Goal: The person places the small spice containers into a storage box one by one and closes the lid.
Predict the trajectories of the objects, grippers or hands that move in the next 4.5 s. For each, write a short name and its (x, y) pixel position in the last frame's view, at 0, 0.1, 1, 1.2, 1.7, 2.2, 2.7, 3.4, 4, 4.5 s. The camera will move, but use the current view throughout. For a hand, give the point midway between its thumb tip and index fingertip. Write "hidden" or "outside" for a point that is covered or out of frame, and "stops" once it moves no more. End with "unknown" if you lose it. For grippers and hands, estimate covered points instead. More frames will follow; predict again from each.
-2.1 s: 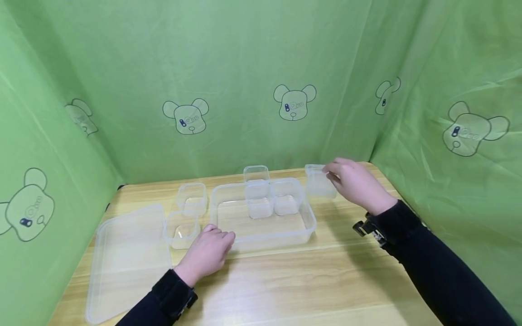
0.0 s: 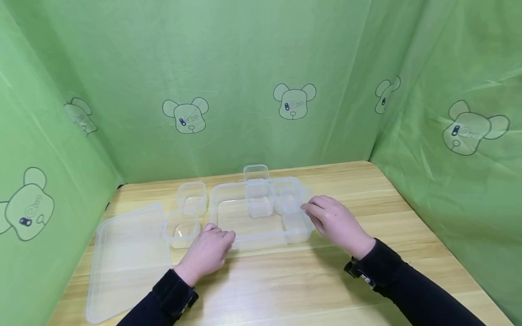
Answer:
right hand: (316, 211) (317, 212) (315, 224) (315, 224) (315, 225) (316, 226) (311, 221) (311, 200) (315, 189) (316, 191)

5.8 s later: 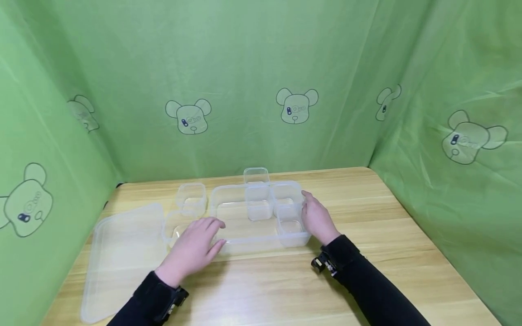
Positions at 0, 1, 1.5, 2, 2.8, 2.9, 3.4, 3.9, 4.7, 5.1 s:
small clear plastic spice container: (179, 228) (179, 228) (183, 229) (183, 230) (186, 219) (188, 215) (202, 193) (219, 193) (226, 203) (227, 208)
left hand: (238, 232) (205, 235) (203, 238) (202, 239) (205, 220) (207, 216) (223, 200) (238, 202) (246, 204) (247, 210)

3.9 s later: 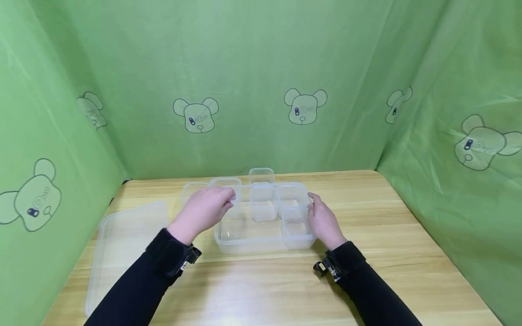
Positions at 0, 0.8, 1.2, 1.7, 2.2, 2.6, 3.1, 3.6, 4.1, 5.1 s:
small clear plastic spice container: (226, 194) (233, 204) (233, 209) (234, 211) (234, 210) (233, 207) stops
left hand: (245, 203) (252, 205) (253, 212) (254, 219) (253, 217) (254, 214) (254, 212) (253, 212) (253, 208) (227, 193)

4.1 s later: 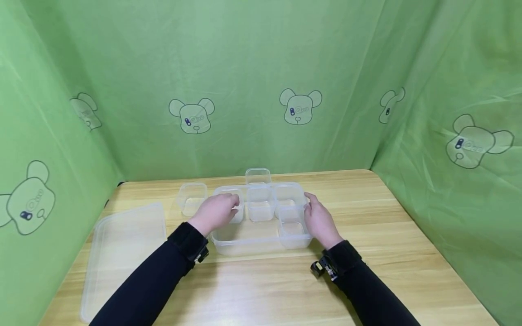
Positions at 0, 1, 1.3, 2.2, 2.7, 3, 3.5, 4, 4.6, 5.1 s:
small clear plastic spice container: (193, 198) (193, 198) (193, 198) (195, 199) (195, 202) (196, 204) (195, 195) (204, 188) (231, 195) (248, 205)
left hand: (250, 208) (223, 193) (216, 197) (213, 207) (212, 207) (213, 206) (213, 198) (224, 192) (252, 203) (267, 213)

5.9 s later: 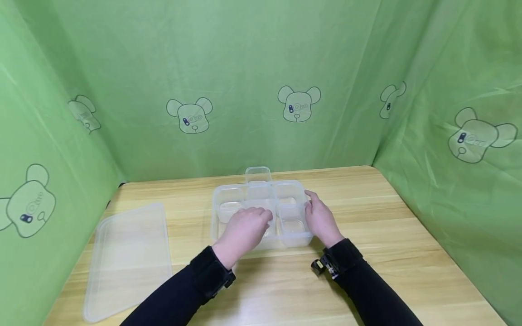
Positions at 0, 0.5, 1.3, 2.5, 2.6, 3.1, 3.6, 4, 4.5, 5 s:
left hand: (280, 223) (284, 227) (289, 229) (291, 231) (289, 231) (283, 220) (275, 204) (269, 192) (266, 180) (264, 178)

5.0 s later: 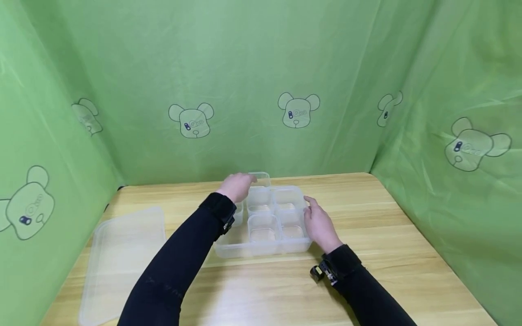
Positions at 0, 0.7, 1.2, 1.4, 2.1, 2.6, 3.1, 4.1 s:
small clear plastic spice container: (259, 184) (257, 184) (249, 183) (245, 184) (231, 183) (224, 182) (224, 183) (231, 180)
left hand: (263, 182) (263, 186) (257, 189) (252, 188) (243, 185) (240, 185) (243, 187) (244, 177)

